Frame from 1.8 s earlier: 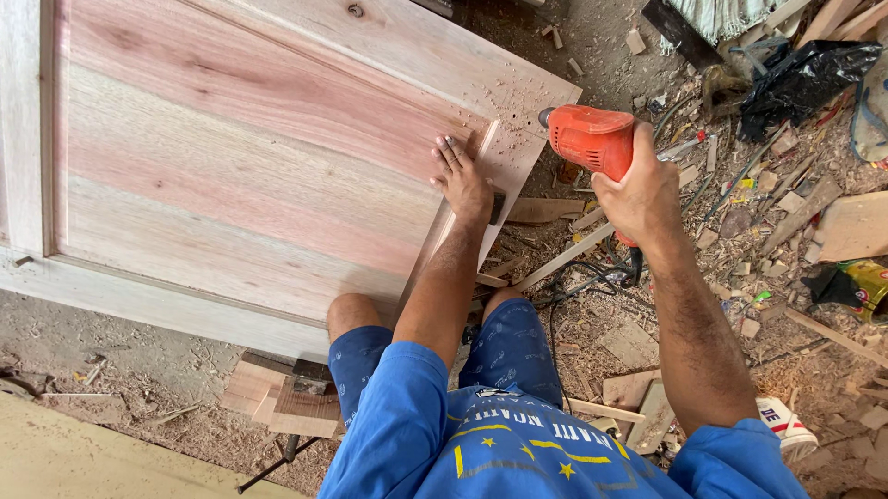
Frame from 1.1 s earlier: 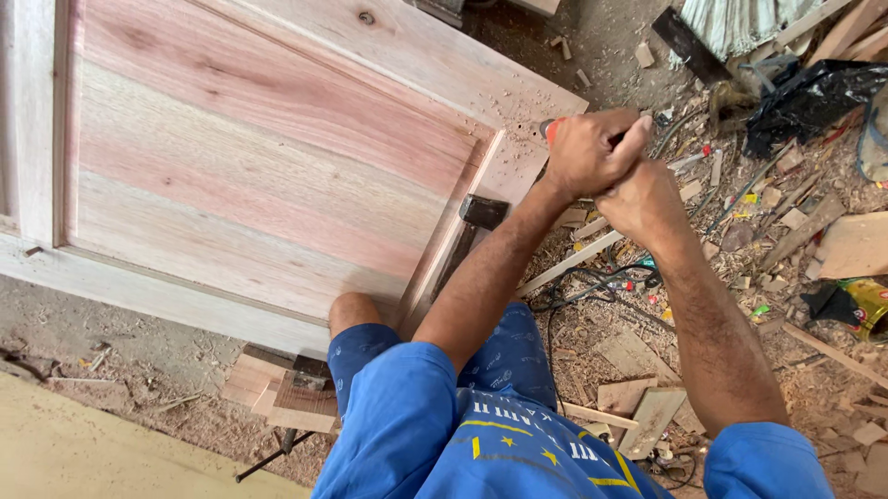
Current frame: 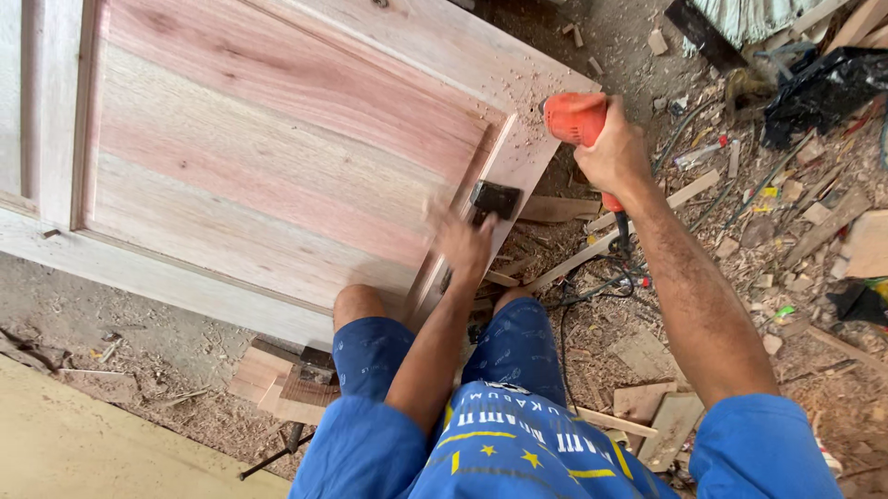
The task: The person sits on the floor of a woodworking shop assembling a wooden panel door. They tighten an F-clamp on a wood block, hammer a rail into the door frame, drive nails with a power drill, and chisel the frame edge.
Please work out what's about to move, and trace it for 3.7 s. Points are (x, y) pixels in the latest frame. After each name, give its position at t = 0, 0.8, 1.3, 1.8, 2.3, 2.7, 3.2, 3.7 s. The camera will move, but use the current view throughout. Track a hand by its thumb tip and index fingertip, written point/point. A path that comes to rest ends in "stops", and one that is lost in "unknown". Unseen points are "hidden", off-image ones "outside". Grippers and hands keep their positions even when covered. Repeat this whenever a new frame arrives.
orange power drill: (579, 122) (597, 111) (685, 360) (625, 428) (606, 377) (599, 354) stops
left hand: (499, 213)/(437, 189) (473, 269)/(429, 226) (480, 273)/(431, 228) (475, 277)/(426, 228) (453, 259)/(410, 211) (443, 253)/(406, 212) (443, 251)/(405, 217) (458, 253)/(430, 212)
right hand: (585, 147)/(606, 101) (597, 133)/(624, 69) (721, 309)/(709, 307) (641, 424)/(628, 400) (615, 369)/(601, 348) (591, 347)/(587, 344) (536, 365)/(545, 361) (553, 390)/(558, 387)

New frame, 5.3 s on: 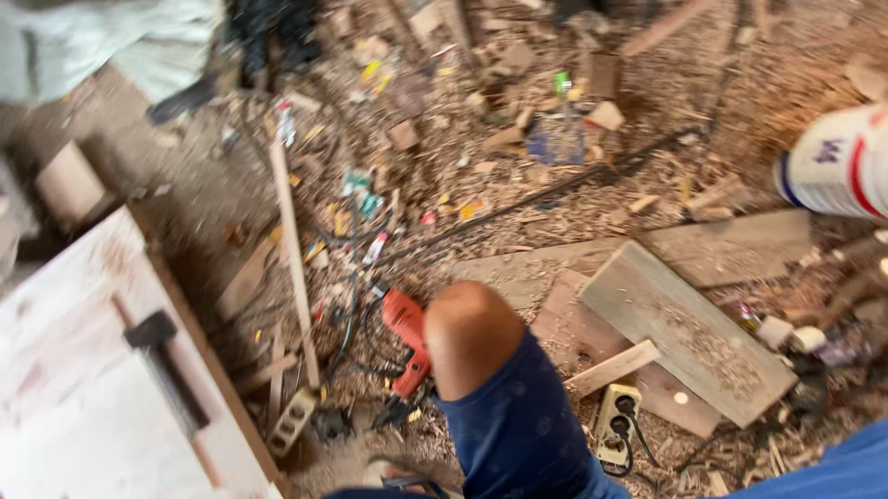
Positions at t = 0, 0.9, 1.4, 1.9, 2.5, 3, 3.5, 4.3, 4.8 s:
hatchet with wooden handle: (164, 366) (164, 366) (164, 366) (164, 366) (164, 366) (164, 337) outside (111, 246) (13, 221)
small wooden peg: hidden hidden (28, 337) (87, 250) (80, 256) (75, 260) stops
small wooden peg: hidden hidden (84, 378) (172, 376) (186, 382) (178, 383) (182, 383) stops
left hand: (90, 441)/(65, 455) (96, 318)/(121, 309) (79, 368)/(112, 373) (174, 377)/(177, 382) (190, 382)/(193, 390) (178, 382)/(185, 390) (184, 383)/(191, 392) (182, 384)/(187, 391) (188, 389)/(192, 397)

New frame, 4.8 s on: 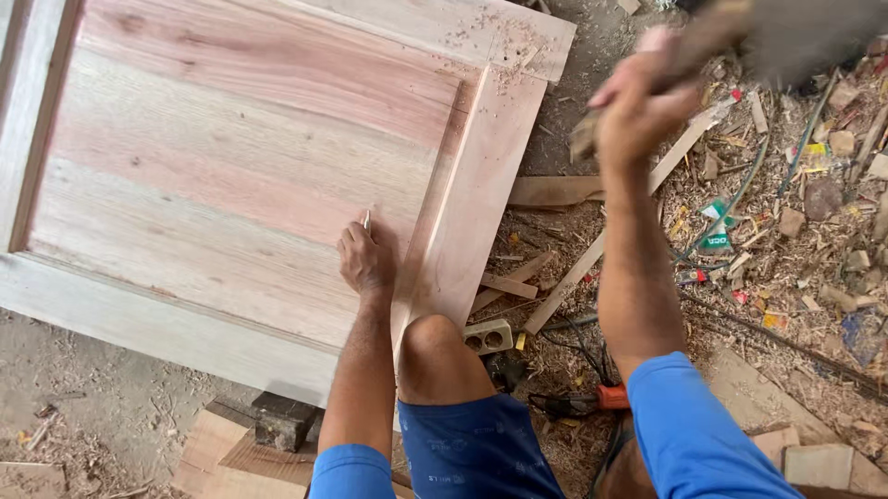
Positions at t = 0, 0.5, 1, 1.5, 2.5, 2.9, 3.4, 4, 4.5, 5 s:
hatchet with wooden handle: (715, 39) (800, 50) (492, 190) (472, 206) (472, 206) (472, 206) (472, 206) (515, 184) (553, 57) (616, 32)
small wooden peg: hidden hidden hidden hidden (523, 26) (525, 52) (521, 50) stops
left hand: (371, 224)/(365, 233) (367, 225)/(363, 235) (365, 221)/(360, 225) (449, 215)/(457, 237) (364, 224)/(357, 223) (362, 224)/(356, 223) (364, 222)/(358, 221) stops
right hand: (642, 44)/(621, 59) (694, 48)/(668, 63) (479, 209)/(483, 225) (457, 204)/(445, 208) (531, 41)/(529, 45) (525, 34)/(532, 39) unknown

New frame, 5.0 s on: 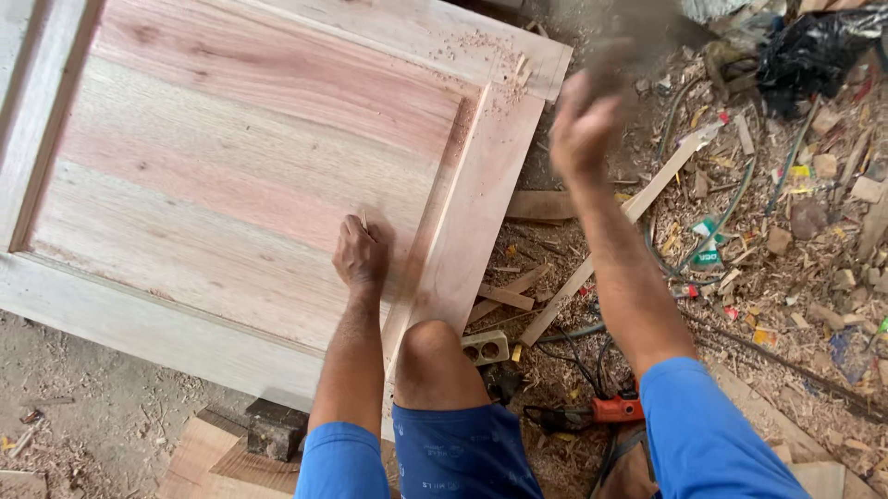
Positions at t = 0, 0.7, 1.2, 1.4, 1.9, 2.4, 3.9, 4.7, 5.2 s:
hatchet with wooden handle: (613, 58) (551, 60) (786, 31) (532, 69) (758, 38) (482, 201) (478, 226) (508, 195) (538, 89)
small wooden peg: (364, 220) (362, 219) (360, 219) (356, 216) (360, 216) (356, 212) (358, 241) (355, 234) (354, 235)
left hand: (369, 225)/(362, 225) (366, 223)/(359, 224) (365, 223)/(358, 225) (364, 218)/(357, 220) (366, 219)/(358, 222) (363, 207)/(354, 215) (364, 246)/(359, 247) (364, 240)/(356, 241) (364, 243)/(357, 240)
right hand: (586, 84)/(598, 70) (542, 96)/(551, 90) (807, 2)/outside (528, 119)/(537, 121) (673, 37)/(637, 42) (469, 251)/(474, 251) (510, 75)/(506, 61) (494, 230)/(502, 205) (527, 116)/(546, 97)

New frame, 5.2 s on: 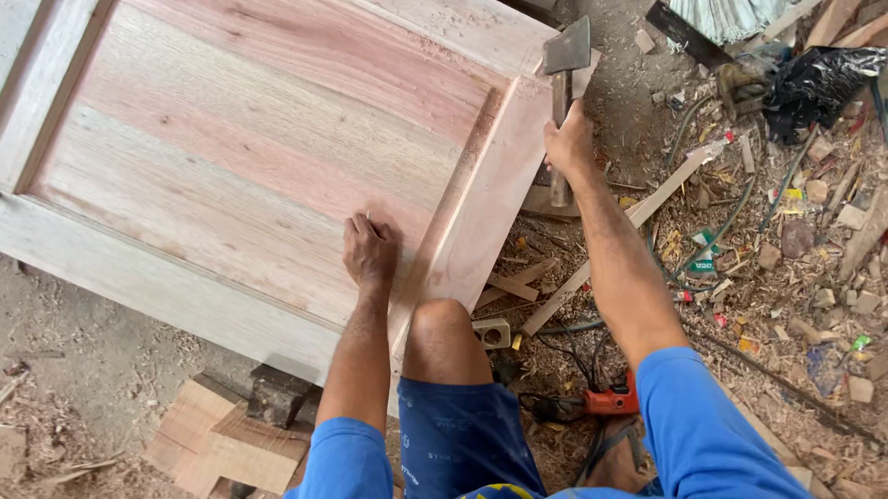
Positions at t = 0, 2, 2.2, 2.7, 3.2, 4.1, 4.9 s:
hatchet with wooden handle: (562, 90) (552, 96) (639, 97) (547, 100) (465, 231) (432, 214) (463, 245)
small wooden peg: (368, 216) hidden hidden hidden hidden (350, 377) (348, 341)
left hand: (377, 225)/(370, 222) (369, 219)/(363, 222) (371, 218)/(364, 222) (369, 208)/(359, 206) (365, 196)/(353, 195) (353, 362)/(355, 357) (351, 330)/(350, 326)
right hand: (549, 115)/(569, 100) (553, 126)/(558, 126) (599, 142)/(592, 162) (530, 164)/(534, 165) (446, 265)/(458, 270) (408, 251)/(420, 254) (472, 287)/(477, 275)

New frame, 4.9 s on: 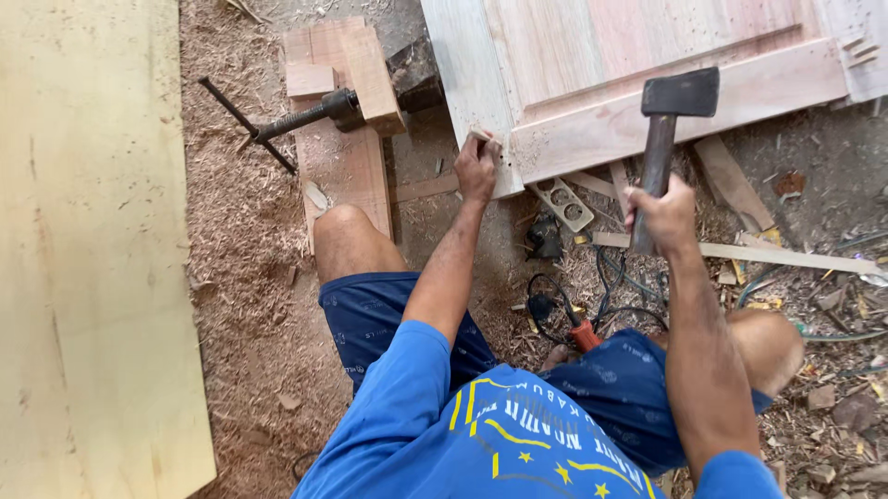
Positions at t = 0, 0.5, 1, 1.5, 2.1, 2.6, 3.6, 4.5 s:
hatchet with wooden handle: (662, 141) (534, 160) (601, 151) (740, 169) (760, 165) (661, 128) (577, 173) (546, 183)
small wooden peg: (481, 137) (494, 145) (507, 150) stops
left hand: (495, 130)/(494, 129) (509, 142)/(513, 129) (490, 164)/(495, 177) (493, 159)/(497, 176) (492, 159)/(491, 181) (492, 162)/(485, 185) (491, 168)/(488, 191) (474, 198)/(474, 212)
right hand: (626, 182)/(635, 181) (535, 199)/(549, 196) (545, 187)/(560, 177) (598, 179)/(608, 172) (607, 172)/(619, 168) (579, 180)/(591, 177) (542, 211)/(547, 217) (482, 331)/(484, 324)

